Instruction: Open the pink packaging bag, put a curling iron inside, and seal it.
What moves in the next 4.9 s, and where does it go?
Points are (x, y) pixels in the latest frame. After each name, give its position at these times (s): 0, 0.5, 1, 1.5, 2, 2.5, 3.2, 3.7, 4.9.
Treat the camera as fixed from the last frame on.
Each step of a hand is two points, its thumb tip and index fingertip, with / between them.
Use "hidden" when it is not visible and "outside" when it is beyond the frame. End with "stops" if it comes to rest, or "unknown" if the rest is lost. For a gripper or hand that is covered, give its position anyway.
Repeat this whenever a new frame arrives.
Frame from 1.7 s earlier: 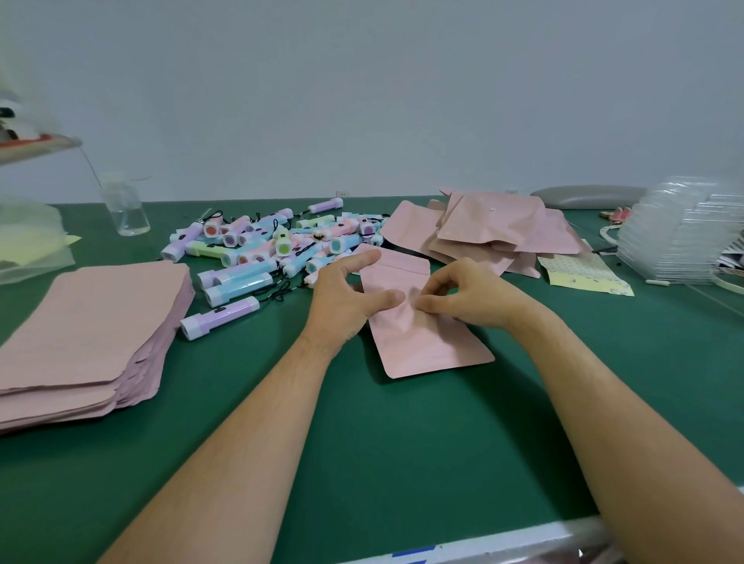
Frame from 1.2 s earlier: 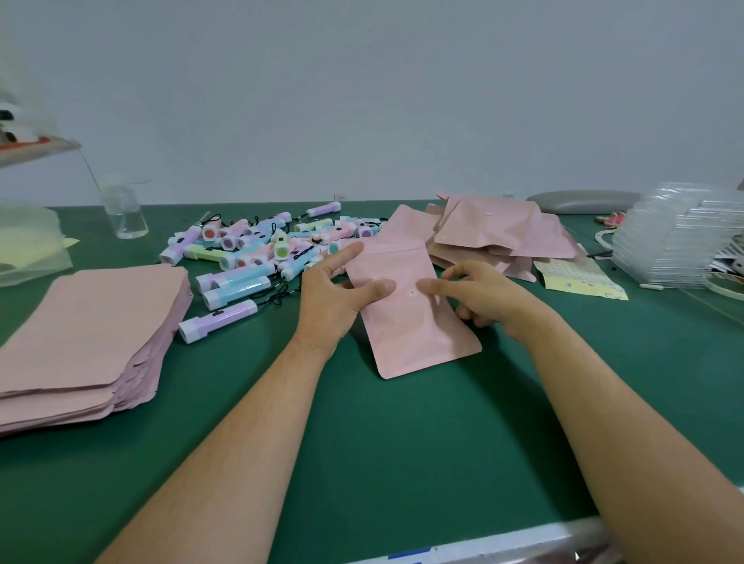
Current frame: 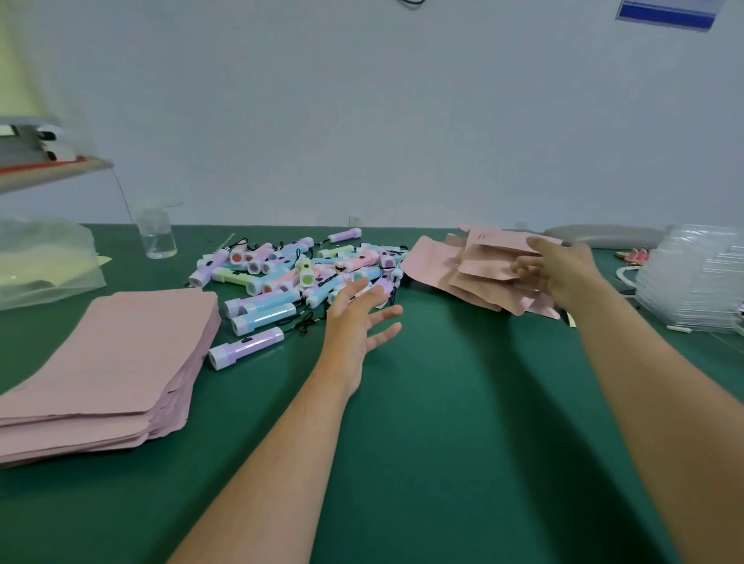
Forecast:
pink packaging bag: (122, 350) (122, 350) (118, 343) (209, 308) (336, 295) (402, 286) (403, 322) (407, 251) (370, 261)
left hand: (385, 290)/(369, 280) (325, 279)/(321, 264) (238, 322)/(186, 280) (235, 268)/(230, 238) (271, 277)/(252, 262) (351, 266)/(354, 259) (398, 317)/(405, 307) (386, 307)/(393, 301) (347, 280)/(359, 311)
right hand: (526, 244)/(527, 255) (407, 293)/(412, 282) (384, 318)/(383, 303) (381, 319)/(379, 308) (377, 291)/(371, 303) (416, 263)/(417, 293) (388, 287)/(406, 314) (401, 301)/(416, 327) (393, 286)/(401, 327)

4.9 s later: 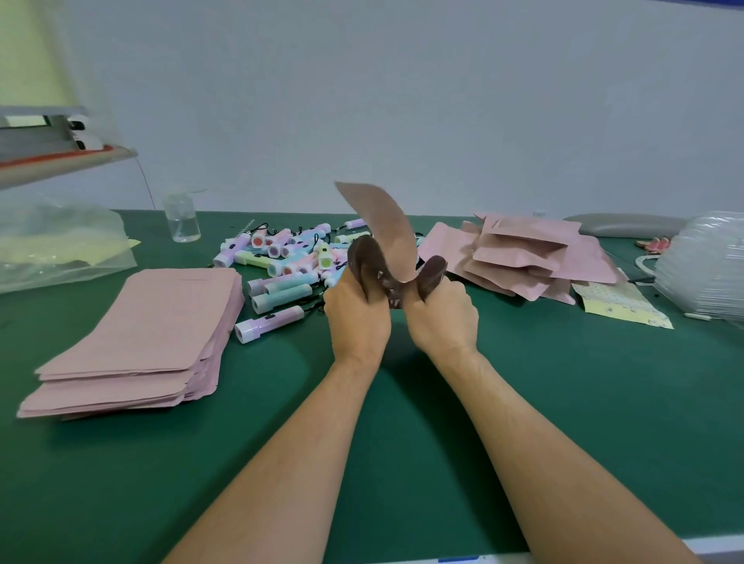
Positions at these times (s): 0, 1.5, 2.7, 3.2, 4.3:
pink packaging bag: (389, 241) (414, 246) (432, 264) (431, 266) (378, 240)
left hand: (366, 261)/(378, 290) (399, 286)/(404, 274) (389, 289)/(402, 250) (380, 290)/(385, 238) (414, 253)/(380, 240)
right hand: (411, 268)/(418, 307) (474, 252)/(472, 255) (435, 284)/(437, 288) (437, 282)/(443, 295) (421, 288)/(419, 287)

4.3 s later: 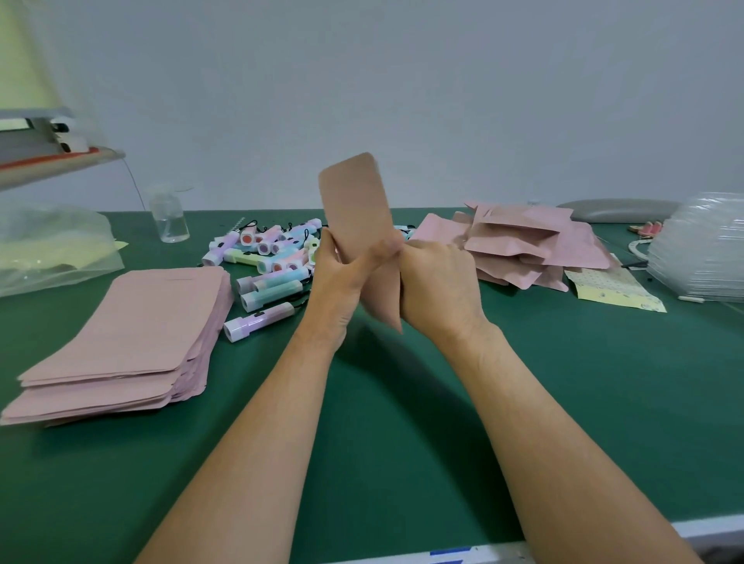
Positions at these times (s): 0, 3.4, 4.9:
pink packaging bag: (364, 233) (291, 281) (329, 276)
small pink curling iron: hidden (413, 255) (355, 287)
left hand: (399, 244)/(368, 233) (246, 258)/(288, 249) (263, 245)/(371, 245)
right hand: (410, 280)/(407, 279) (394, 242)/(406, 263) (357, 280)/(383, 287)

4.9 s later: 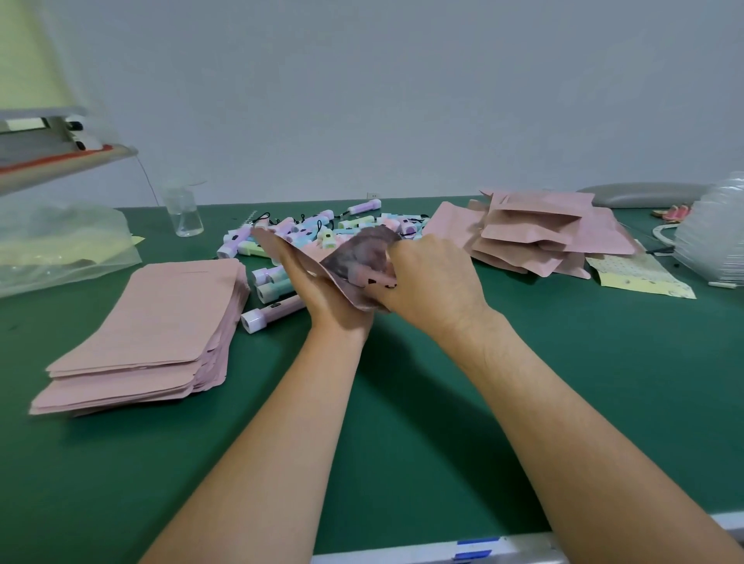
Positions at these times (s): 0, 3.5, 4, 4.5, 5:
pink packaging bag: (346, 265) (334, 278) (329, 273) (416, 203) (441, 243)
small pink curling iron: (372, 276) hidden (346, 272) hidden hidden
right hand: (374, 268)/(400, 276) (378, 308)/(355, 285) (383, 268)/(383, 254) (482, 188)/(483, 221) (499, 224)/(497, 226)

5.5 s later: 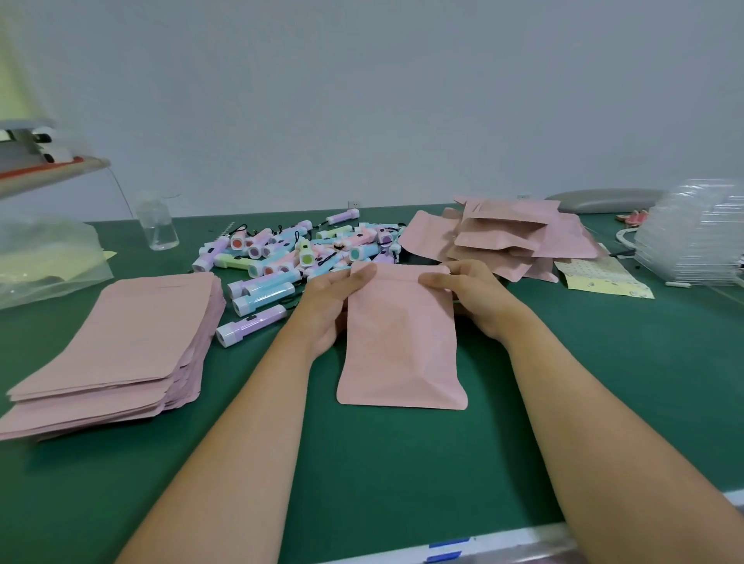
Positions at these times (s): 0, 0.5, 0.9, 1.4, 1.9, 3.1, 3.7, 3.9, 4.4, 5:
pink packaging bag: (401, 338) (398, 349) (394, 354) (409, 339) (397, 343) (409, 342) (414, 342) (405, 335) (402, 334) (404, 327)
small round sticker: hidden hidden hidden hidden hidden hidden (408, 293) (406, 307) stops
left hand: (377, 269)/(378, 276) (380, 286)/(376, 267) (392, 286)/(374, 255) (391, 267)/(391, 284) (404, 277)/(383, 254) (397, 278)/(378, 260) (382, 289)/(384, 269) (376, 284)/(369, 260) (377, 285)/(353, 255) (367, 280)/(338, 256)
right hand: (421, 279)/(421, 286) (403, 295)/(410, 264) (396, 293)/(401, 268) (417, 278)/(428, 255) (414, 283)/(417, 263) (601, 250)/(595, 255) (415, 292)/(409, 298) (410, 302)/(408, 310) (404, 324)/(405, 324) (422, 316)/(428, 294)

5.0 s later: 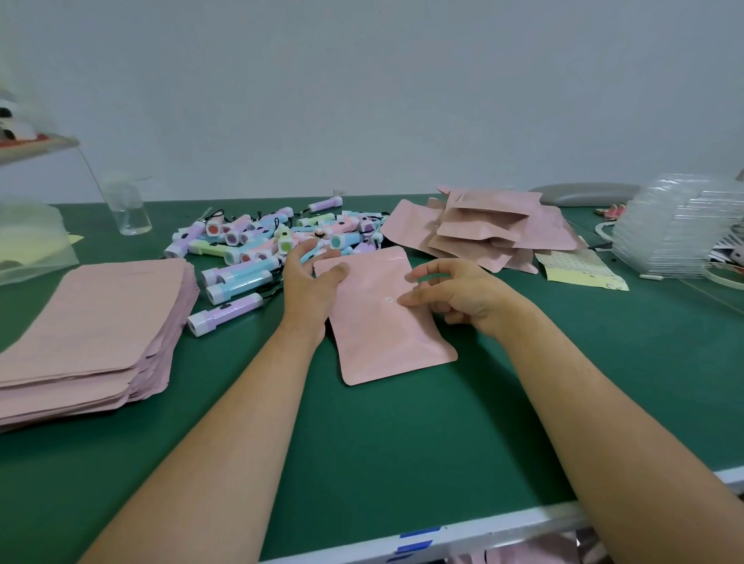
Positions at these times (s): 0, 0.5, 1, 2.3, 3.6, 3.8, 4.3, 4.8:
pink packaging bag: (384, 316) (357, 286) (509, 172) (561, 225) stops
pink packaging bag: (92, 320) (92, 320) (92, 320) (92, 320) (140, 309) (207, 182) (350, 265) (355, 359)
small round sticker: (389, 300) (356, 269) hidden hidden hidden hidden hidden hidden
left hand: (347, 268)/(318, 243) (311, 244)/(289, 240) (323, 238)/(336, 244) (203, 259)/(178, 229) (200, 287)/(196, 292) (171, 192)/(204, 195) (285, 249)/(302, 246) (370, 277)/(358, 262)
right hand: (401, 305)/(408, 283) (398, 311)/(416, 318) (540, 187)/(528, 193) (401, 287)/(394, 268) (412, 271)/(400, 266) (408, 270)/(396, 266) (380, 272)/(375, 283) (412, 250)/(397, 292)

